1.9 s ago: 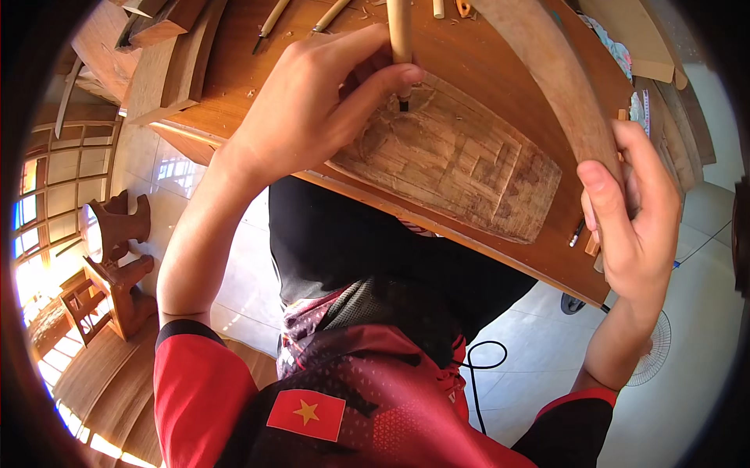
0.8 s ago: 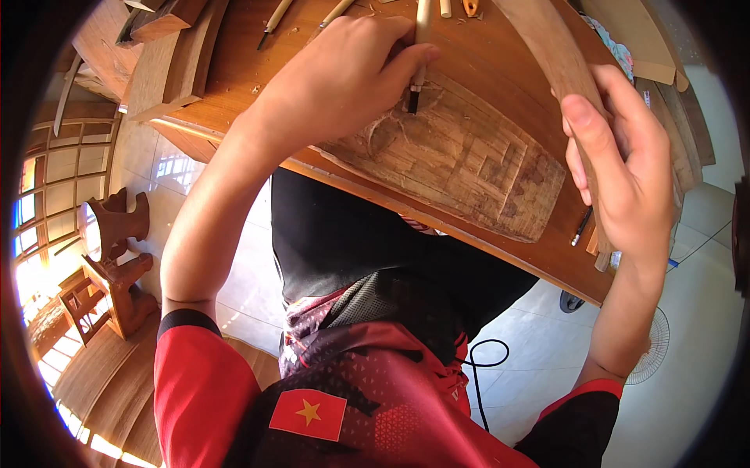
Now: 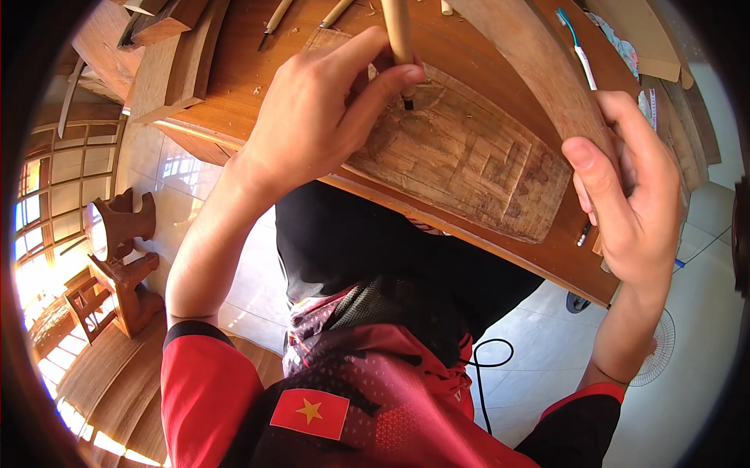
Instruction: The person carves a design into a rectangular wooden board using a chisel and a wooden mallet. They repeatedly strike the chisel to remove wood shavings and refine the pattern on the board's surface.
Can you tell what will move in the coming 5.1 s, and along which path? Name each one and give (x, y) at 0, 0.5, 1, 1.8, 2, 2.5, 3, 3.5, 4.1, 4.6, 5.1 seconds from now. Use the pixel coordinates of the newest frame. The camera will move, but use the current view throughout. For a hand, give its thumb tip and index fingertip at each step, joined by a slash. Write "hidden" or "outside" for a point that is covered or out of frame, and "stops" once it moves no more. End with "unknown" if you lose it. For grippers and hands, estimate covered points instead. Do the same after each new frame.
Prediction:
curved wooden mallet: (551, 73) (568, 77) (587, 61) (554, 75) (558, 84) (566, 98) (573, 129) (364, 190) (343, 278) (492, 164) (606, 161)
wooden-handled chisel: (400, 37) (415, 41) (397, 41) (396, 67) (403, 69) (400, 58) (420, 83) (402, 147) (404, 189) (341, 66) (349, 67)
left hand: (394, 72)/(395, 59) (412, 77)/(406, 61) (411, 56)/(397, 57) (408, 33)/(391, 76) (414, 30)/(398, 70) (399, 94)/(396, 75) (410, 114)/(404, 96) (382, 136)/(392, 116) (394, 164)/(418, 148) (371, 85)/(366, 77) (379, 86)/(376, 75)
right hand: (572, 133)/(572, 112) (576, 124)/(577, 89) (574, 78)/(567, 50) (551, 87)/(541, 64) (555, 103)/(548, 81) (578, 154)/(576, 122) (564, 230)/(588, 196) (468, 296)/(514, 260) (427, 318)/(458, 287) (486, 276)/(515, 256) (552, 261)/(564, 241)

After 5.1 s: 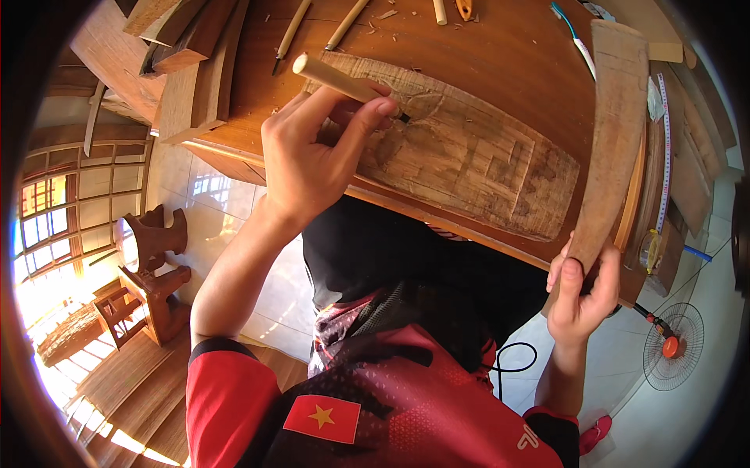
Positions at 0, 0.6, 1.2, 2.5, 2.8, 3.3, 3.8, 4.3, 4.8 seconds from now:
curved wooden mallet: (612, 152) (495, 126) (336, 192) (309, 232) (330, 230) (536, 147) (564, 170) (596, 195) (590, 191)
wooden-handled chisel: (349, 87) (345, 119) (342, 126) (328, 109) (337, 131) (254, 14) (310, 4) stops
wooden-handled chisel: (347, 23) (347, 23) (347, 23) (347, 23) (347, 23) (347, 23) (347, 23) outside (358, 2)
left hand: (381, 101)/(378, 91) (390, 120)/(377, 112) (381, 128)/(374, 113) (361, 102)/(363, 109) (367, 124)/(368, 111) (286, 12)/(274, 34) (341, 29)/(313, 26) outside (398, 30)/(394, 23)
right hand: (564, 259)/(578, 238) (511, 257)/(548, 228) (454, 252)/(472, 214) (435, 268)/(445, 243) (438, 273)/(456, 244) (530, 237)/(555, 228) (552, 245)/(574, 240) (572, 260)/(580, 259) (566, 259)/(575, 261)

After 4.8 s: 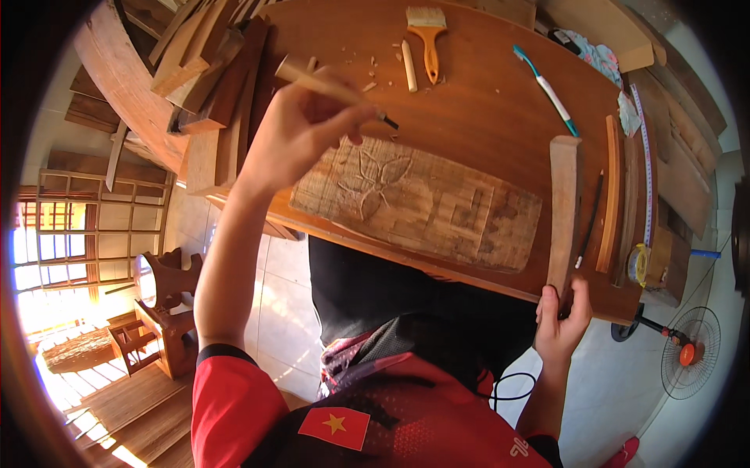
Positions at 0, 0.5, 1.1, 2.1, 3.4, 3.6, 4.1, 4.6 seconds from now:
curved wooden mallet: (564, 220) (537, 200) (475, 190) (326, 270) (331, 266) (323, 263) (335, 256) (354, 236)
wooden-handled chisel: (334, 91) (325, 184) (328, 192) (332, 211) (331, 202) (330, 205) (343, 198) (370, 193)
left hand: (366, 112)/(366, 103) (361, 187)/(352, 176) (360, 195)/(358, 181) (360, 205)/(355, 196) (363, 200)/(357, 189) (358, 200)/(354, 190) (380, 200)/(375, 183) (400, 203)/(395, 188)
right hand: (546, 287)/(556, 288) (531, 283)/(550, 273) (505, 275)/(531, 253) (437, 291)/(429, 277) (453, 296)/(442, 285) (442, 296)/(436, 280) (455, 306)/(447, 274) (456, 298)/(455, 272)

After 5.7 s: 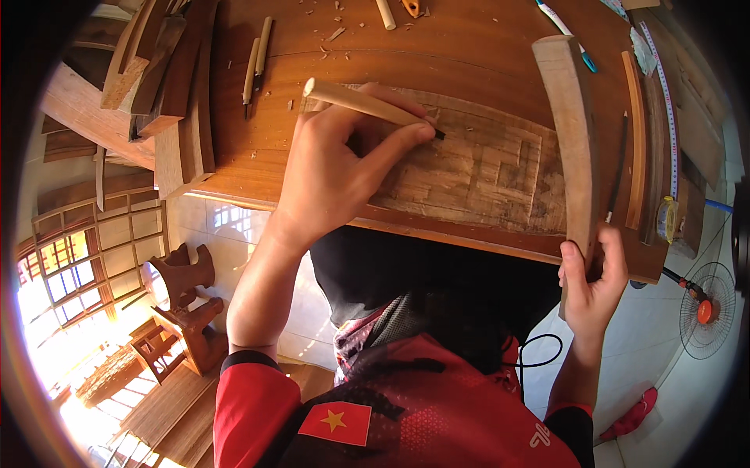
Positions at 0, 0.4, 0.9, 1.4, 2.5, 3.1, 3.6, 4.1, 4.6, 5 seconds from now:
curved wooden mallet: (577, 152) (572, 142) (547, 116) (495, 83) (434, 80) (523, 86) (640, 143) (667, 211) (684, 222) (628, 185)
wooden-handled chisel: (373, 108) (399, 72) (329, 74) (304, 78) (328, 76) (345, 70) (488, 98) (472, 97) (468, 97) (458, 101)
left hand: (408, 132)/(407, 118) (422, 119)/(412, 107) (363, 92)/(366, 99) (332, 91)/(348, 99) (366, 91)/(362, 103) (375, 100)/(379, 111) (440, 133)/(436, 125) (428, 139)/(428, 127) (422, 142)/(421, 123) (424, 139)/(414, 124)
right hand: (562, 242)/(580, 240) (562, 237)/(579, 234) (559, 160)/(518, 154) (540, 99)/(479, 108) (476, 101)/(422, 85) (510, 108)/(469, 83) (654, 140)/(608, 143) (691, 197)/(671, 223) (709, 231)/(672, 240) (643, 197)/(602, 204)

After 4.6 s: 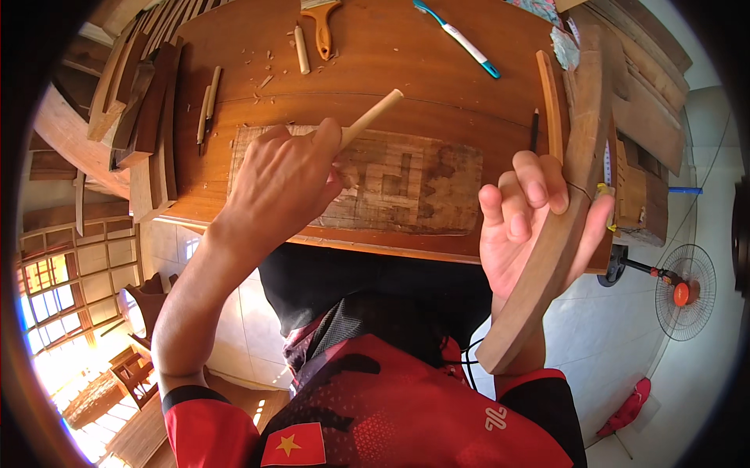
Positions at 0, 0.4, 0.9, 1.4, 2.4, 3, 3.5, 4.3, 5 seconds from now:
curved wooden mallet: (577, 193) (511, 172) (498, 157) (496, 163) (502, 158) (500, 154) (501, 155) (553, 156) (518, 143)
wooden-handled chisel: (361, 124) (350, 128) (389, 125) (386, 140) (375, 135) (316, 119) (341, 133) (287, 79) (288, 112)
left hand: (326, 166)/(320, 151) (324, 164)/(315, 152) (342, 165)/(347, 142) (345, 170)/(338, 154) (356, 177)/(345, 166) (289, 162)/(301, 156) (289, 168)/(313, 143) (274, 96)/(272, 104) (252, 94)/(252, 88)
right hand: (618, 196)/(561, 214) (528, 180)/(486, 196) (502, 164)/(471, 191) (497, 170)/(468, 195) (503, 171)/(473, 191) (497, 179)/(474, 191) (504, 182)/(479, 196) (541, 185)/(515, 196) (502, 180)/(479, 187)

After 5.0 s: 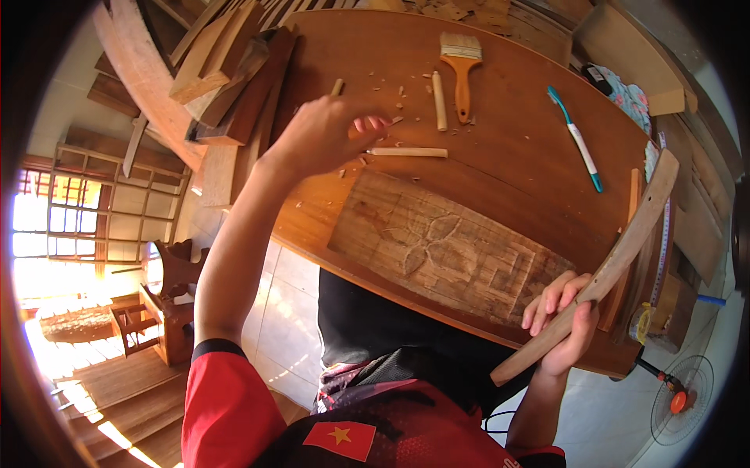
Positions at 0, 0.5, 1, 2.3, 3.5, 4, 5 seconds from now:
curved wooden mallet: (609, 275) (603, 283) (604, 276) (613, 260) (580, 335) (588, 345) (572, 337)
wooden-handled chisel: (337, 89) (337, 89) (337, 89) (519, 263) (524, 258) (522, 255) (520, 253)
left hand: (375, 128)/(373, 119) (292, 135)/(298, 128) (333, 118)/(316, 108) (514, 260)/(522, 257) (513, 256)/(524, 254) (512, 254)/(521, 248) (506, 251)/(514, 247)
right hand: (590, 305)/(565, 299) (596, 303)/(569, 298) (592, 302)/(565, 297) (562, 280)/(572, 270) (566, 371)/(552, 365) (559, 371)/(542, 367) (546, 370)/(531, 364)

